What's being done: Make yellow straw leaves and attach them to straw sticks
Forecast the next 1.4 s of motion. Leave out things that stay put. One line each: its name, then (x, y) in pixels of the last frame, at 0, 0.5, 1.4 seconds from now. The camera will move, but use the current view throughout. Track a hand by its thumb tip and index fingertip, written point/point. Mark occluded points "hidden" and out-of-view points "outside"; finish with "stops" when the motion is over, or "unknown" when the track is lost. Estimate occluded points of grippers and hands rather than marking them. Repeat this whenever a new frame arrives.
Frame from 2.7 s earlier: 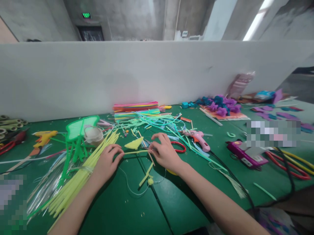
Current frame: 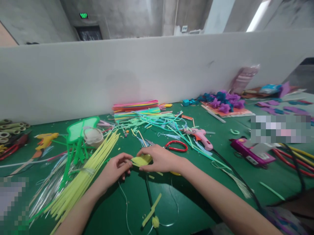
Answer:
right hand: (141, 170)/(138, 158) (141, 169)/(136, 159) (151, 168)/(139, 156)

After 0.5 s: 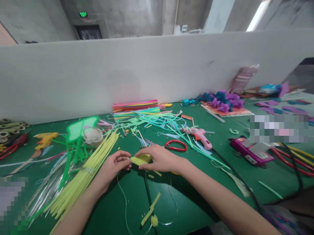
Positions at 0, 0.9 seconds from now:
right hand: (140, 169)/(135, 158) (151, 167)/(139, 155)

